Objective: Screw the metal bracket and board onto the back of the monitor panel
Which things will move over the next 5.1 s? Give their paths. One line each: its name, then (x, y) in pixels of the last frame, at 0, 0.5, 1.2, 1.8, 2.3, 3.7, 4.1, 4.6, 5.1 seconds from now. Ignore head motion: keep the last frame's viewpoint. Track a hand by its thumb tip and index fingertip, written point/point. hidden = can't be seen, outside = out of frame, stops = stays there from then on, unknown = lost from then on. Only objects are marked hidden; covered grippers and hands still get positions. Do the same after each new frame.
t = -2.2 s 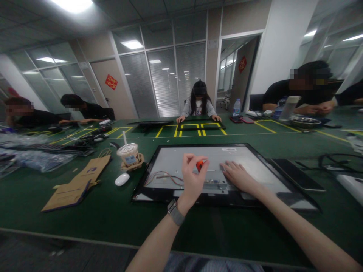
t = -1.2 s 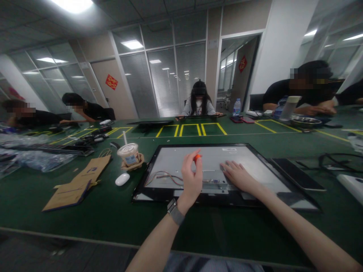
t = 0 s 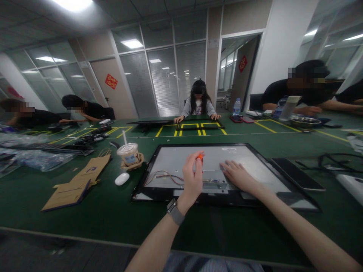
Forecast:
left hand: (199, 159)/(204, 154) (202, 160)/(207, 155) (203, 161)/(209, 154) (197, 158)/(205, 154) (195, 158)/(202, 151) (202, 159)/(207, 153) (200, 159)/(206, 153) (203, 161)/(207, 155) (206, 162)/(207, 155)

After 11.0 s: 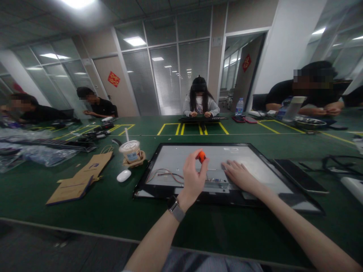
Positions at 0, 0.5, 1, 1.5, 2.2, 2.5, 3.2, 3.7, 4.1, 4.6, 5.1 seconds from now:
orange-handled screwdriver: (202, 161) (214, 168) (214, 168) (215, 168) (218, 171) (214, 166) (205, 162) (202, 160) stops
left hand: (206, 159)/(202, 151) (216, 168)/(211, 158) (217, 168)/(213, 159) (218, 169)/(215, 159) (222, 173)/(220, 165) (215, 167)/(214, 157) (204, 160)/(198, 148) (207, 159)/(205, 149) (209, 161)/(207, 151) (208, 161)/(207, 151) (210, 160)/(205, 153)

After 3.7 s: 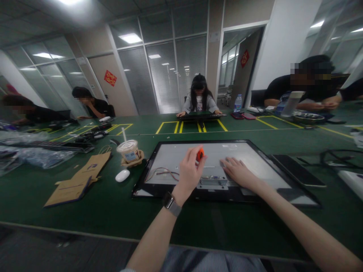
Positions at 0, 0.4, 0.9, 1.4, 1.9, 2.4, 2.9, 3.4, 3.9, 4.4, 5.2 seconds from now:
right hand: (225, 167)/(221, 161) (225, 168)/(221, 161) (225, 168)/(221, 161) (225, 168)/(220, 161) (225, 168)/(221, 161) (221, 169)/(215, 162) (222, 184)/(212, 166) (218, 182)/(212, 167) (223, 181)/(219, 181) (221, 183)/(219, 187) (222, 183)/(222, 188)

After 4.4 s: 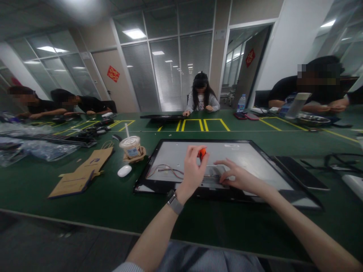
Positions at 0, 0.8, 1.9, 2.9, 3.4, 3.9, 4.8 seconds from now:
left hand: (207, 154)/(207, 149) (207, 155)/(207, 149) (206, 153)/(207, 148) (202, 151)/(207, 148) (200, 150)/(208, 148) (209, 154)/(210, 151) (201, 151)/(207, 146)
right hand: (223, 182)/(221, 186) (224, 183)/(223, 187) (221, 169)/(216, 163) stops

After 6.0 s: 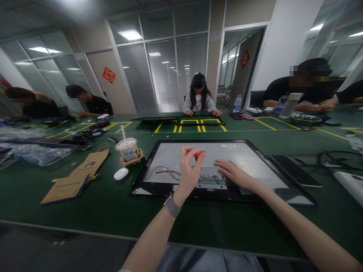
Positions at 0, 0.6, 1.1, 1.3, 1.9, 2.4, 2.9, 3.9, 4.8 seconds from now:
left hand: (202, 153)/(205, 153) (201, 152)/(204, 152) (202, 153)/(204, 153) (195, 151)/(201, 148) (193, 151)/(200, 150) (193, 150)/(200, 149) (195, 151)/(203, 148) (203, 154)/(206, 152) (196, 153)/(202, 146)

